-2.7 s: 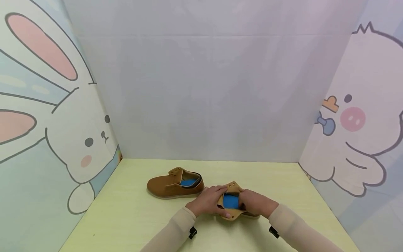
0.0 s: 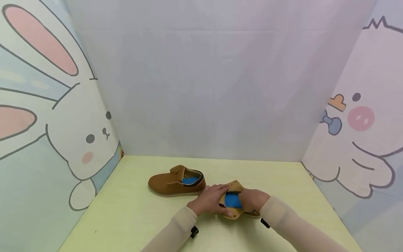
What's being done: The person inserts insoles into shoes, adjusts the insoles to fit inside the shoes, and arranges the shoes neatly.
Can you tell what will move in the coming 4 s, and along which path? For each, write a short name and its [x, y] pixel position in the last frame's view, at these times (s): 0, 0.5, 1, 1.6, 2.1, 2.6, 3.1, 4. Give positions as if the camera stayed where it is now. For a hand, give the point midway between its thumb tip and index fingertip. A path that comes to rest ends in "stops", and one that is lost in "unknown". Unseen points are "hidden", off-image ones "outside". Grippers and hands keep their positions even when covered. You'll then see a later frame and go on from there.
blue insole: hidden hidden hidden [234, 202] [237, 205] [248, 211] stops

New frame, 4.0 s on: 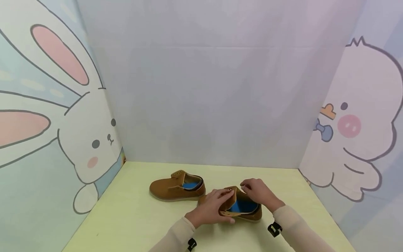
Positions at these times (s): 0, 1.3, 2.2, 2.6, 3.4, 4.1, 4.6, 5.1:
brown suede shoe: [232, 209] [232, 205] [232, 205] [233, 205] [234, 206] [239, 202] [226, 170] [199, 150]
blue insole: [242, 207] [242, 207] [242, 207] [242, 207] [248, 207] [255, 199] [244, 166] [213, 144]
left hand: [235, 207] [232, 205] [232, 206] [232, 206] [235, 206] [239, 201] [227, 170] [199, 148]
right hand: [243, 192] [241, 204] [240, 202] [243, 195] [267, 195] [274, 198] [274, 201] [273, 201]

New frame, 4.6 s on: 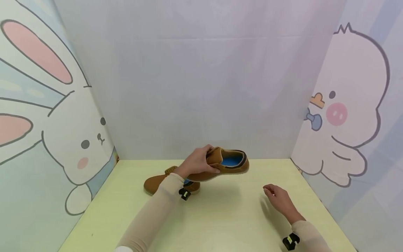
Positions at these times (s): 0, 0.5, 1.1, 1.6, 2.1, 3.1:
brown suede shoe: [218, 165] [191, 146] [173, 150] [174, 159] [175, 162] [178, 163]
blue insole: [231, 161] [202, 140] [185, 146] [183, 156] [182, 160] [185, 162]
left hand: [219, 164] [191, 144] [173, 149] [171, 158] [171, 162] [174, 161]

